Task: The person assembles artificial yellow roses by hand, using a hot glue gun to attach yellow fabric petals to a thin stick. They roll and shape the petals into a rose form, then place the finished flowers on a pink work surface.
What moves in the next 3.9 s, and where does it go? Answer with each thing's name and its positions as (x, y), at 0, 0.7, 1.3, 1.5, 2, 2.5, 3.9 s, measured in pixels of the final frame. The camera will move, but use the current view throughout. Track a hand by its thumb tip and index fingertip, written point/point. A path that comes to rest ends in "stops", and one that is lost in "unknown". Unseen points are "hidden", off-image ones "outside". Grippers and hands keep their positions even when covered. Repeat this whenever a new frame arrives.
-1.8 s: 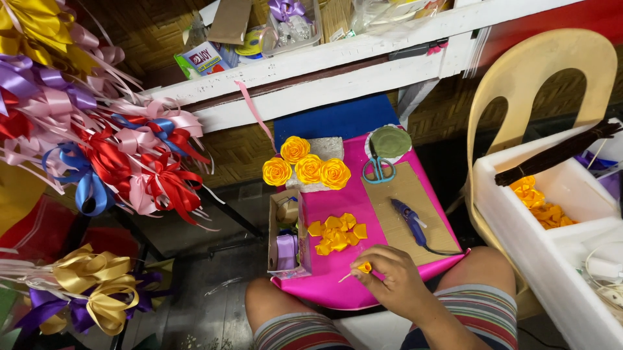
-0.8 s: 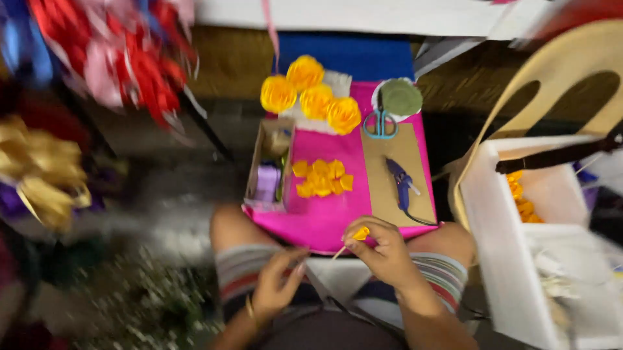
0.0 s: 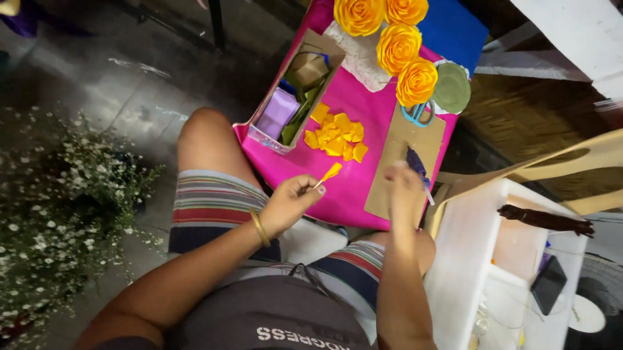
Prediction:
yellow rosebud on a thin stick: (332, 172) (340, 160) (352, 162) (346, 159) (340, 152) stops
yellow fabric petal: (360, 152) (368, 166) (364, 182) (360, 179) (357, 170) (357, 172) (358, 176)
blue hot glue gun: (417, 166) (417, 166) (418, 173) (427, 171) (396, 219) (390, 218) (402, 207)
left hand: (323, 189)/(325, 190) (338, 183)/(334, 174) (352, 181)/(353, 179) (347, 180)/(347, 177) (344, 175)/(345, 170) (345, 178)/(347, 173) (346, 181)/(348, 176)
right hand: (391, 166)/(389, 167) (375, 170)/(377, 170) (402, 179)/(413, 183) (416, 177)/(413, 179) (388, 228)/(394, 222) (381, 227)/(390, 221) (396, 212)/(402, 211)

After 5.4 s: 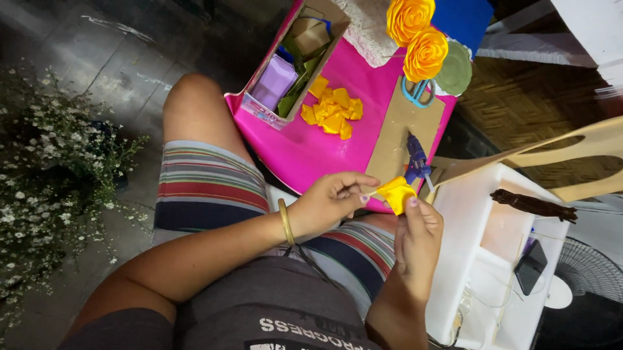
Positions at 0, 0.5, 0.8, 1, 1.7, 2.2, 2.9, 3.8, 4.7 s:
left hand: (366, 199)/(377, 181) (367, 202)/(377, 185) (368, 201)/(377, 185) (369, 197)/(379, 180) (354, 199)/(376, 188) (359, 198)/(375, 189) (315, 174)/(314, 185) (311, 190)/(309, 189) (311, 190)/(308, 188)
right hand: (415, 198)/(399, 194) (411, 196)/(394, 192) (404, 196)/(388, 195) (400, 196)/(385, 196) (388, 195)/(380, 200) (378, 190)/(378, 195) (379, 194)/(385, 191) stops

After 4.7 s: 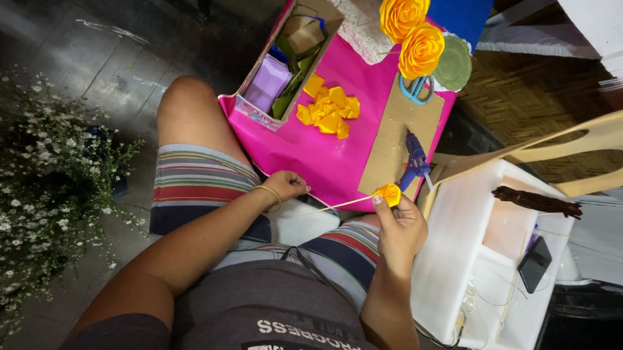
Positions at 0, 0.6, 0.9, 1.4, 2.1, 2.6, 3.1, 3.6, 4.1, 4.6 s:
yellow rosebud on a thin stick: (386, 195) (386, 196) (386, 196) (388, 196) (391, 196) (379, 198) (371, 180) stops
blue hot glue gun: (415, 158) (415, 158) (415, 158) (415, 158) (415, 158) (415, 158) (415, 158) (425, 158) (418, 235) (412, 235)
left hand: (309, 191)/(306, 188) (309, 191)/(307, 188) (309, 191)/(306, 187) (309, 190)/(306, 187) (309, 191)/(306, 188) (362, 199)/(368, 189) (358, 186)/(361, 174) (358, 188)/(358, 176) (360, 185)/(365, 179) (360, 187)/(365, 182)
right hand: (378, 197)/(383, 193) (377, 196)/(382, 192) (377, 196)/(382, 193) (377, 195)/(380, 195) (380, 196)/(383, 194) (369, 200)/(370, 201) (395, 193)/(404, 192) (413, 164)/(416, 167) (403, 244)/(415, 224) (400, 241)/(401, 241)

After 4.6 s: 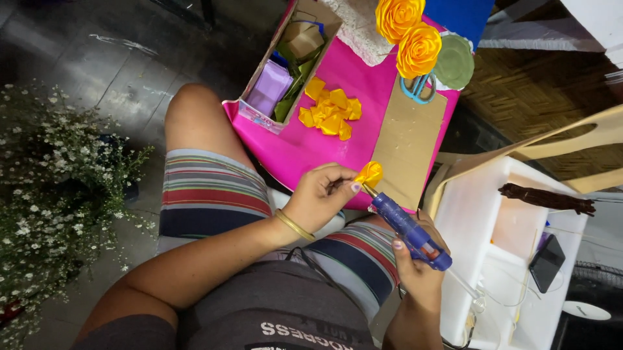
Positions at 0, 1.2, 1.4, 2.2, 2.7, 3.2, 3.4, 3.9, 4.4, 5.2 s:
yellow rosebud on a thin stick: (369, 175) (376, 181) (381, 191) (427, 275) (441, 286) (452, 292) (452, 298) (453, 325) (447, 320) (422, 297)
blue hot glue gun: (411, 230) (448, 147) (426, 138) (558, 243) stops
left hand: (358, 185)/(363, 179) (361, 189)/(365, 173) (363, 197)/(361, 184) (404, 267)/(402, 259) (425, 281)/(427, 275) (434, 289)/(429, 286) (430, 296)/(427, 290) (430, 313)/(427, 307) (425, 310)/(427, 298) (403, 300)/(404, 292)
right hand: (399, 237)/(401, 237) (439, 154)/(439, 154) (418, 138)/(415, 154) (433, 299)/(448, 296) (453, 305)/(457, 301) (445, 302)/(462, 298) (440, 311)/(467, 295) (456, 346)/(465, 335) (452, 345)/(461, 337) (413, 311)/(410, 304)

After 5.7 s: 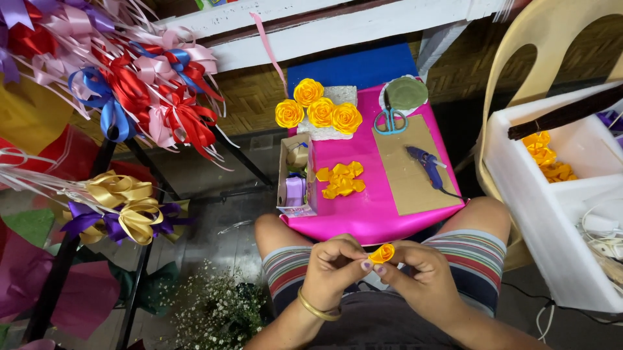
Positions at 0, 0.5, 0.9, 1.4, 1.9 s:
right hand: (375, 266)/(381, 275) (376, 264)/(381, 271) (377, 266)/(378, 240) (390, 257)/(385, 243) (370, 270)/(366, 266)

